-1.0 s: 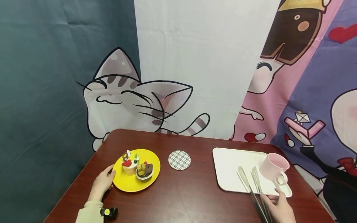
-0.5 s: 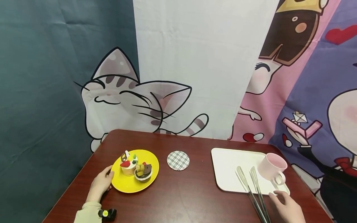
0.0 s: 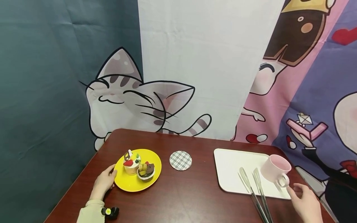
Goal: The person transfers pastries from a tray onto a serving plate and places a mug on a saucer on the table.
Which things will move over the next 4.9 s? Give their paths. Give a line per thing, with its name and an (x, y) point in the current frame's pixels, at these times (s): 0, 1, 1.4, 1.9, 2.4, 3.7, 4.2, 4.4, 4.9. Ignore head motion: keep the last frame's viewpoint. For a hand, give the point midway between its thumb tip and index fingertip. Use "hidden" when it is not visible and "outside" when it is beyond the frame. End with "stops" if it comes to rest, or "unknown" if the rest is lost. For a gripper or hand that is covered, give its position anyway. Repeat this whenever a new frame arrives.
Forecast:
pink mug: (276, 168) (276, 168) (275, 168) (276, 169) hidden hidden (283, 168) (278, 163) (252, 155)
right hand: (294, 187) (290, 182) (285, 182) (276, 182) unknown

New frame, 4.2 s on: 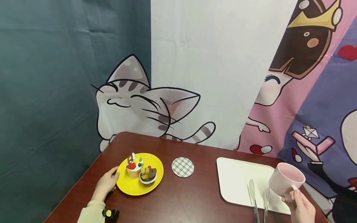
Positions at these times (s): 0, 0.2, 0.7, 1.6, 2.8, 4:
pink mug: (286, 180) (281, 174) (255, 164) (211, 158) (189, 156) (187, 159)
right hand: (296, 198) (292, 194) (270, 184) (223, 170) (198, 165) (195, 168)

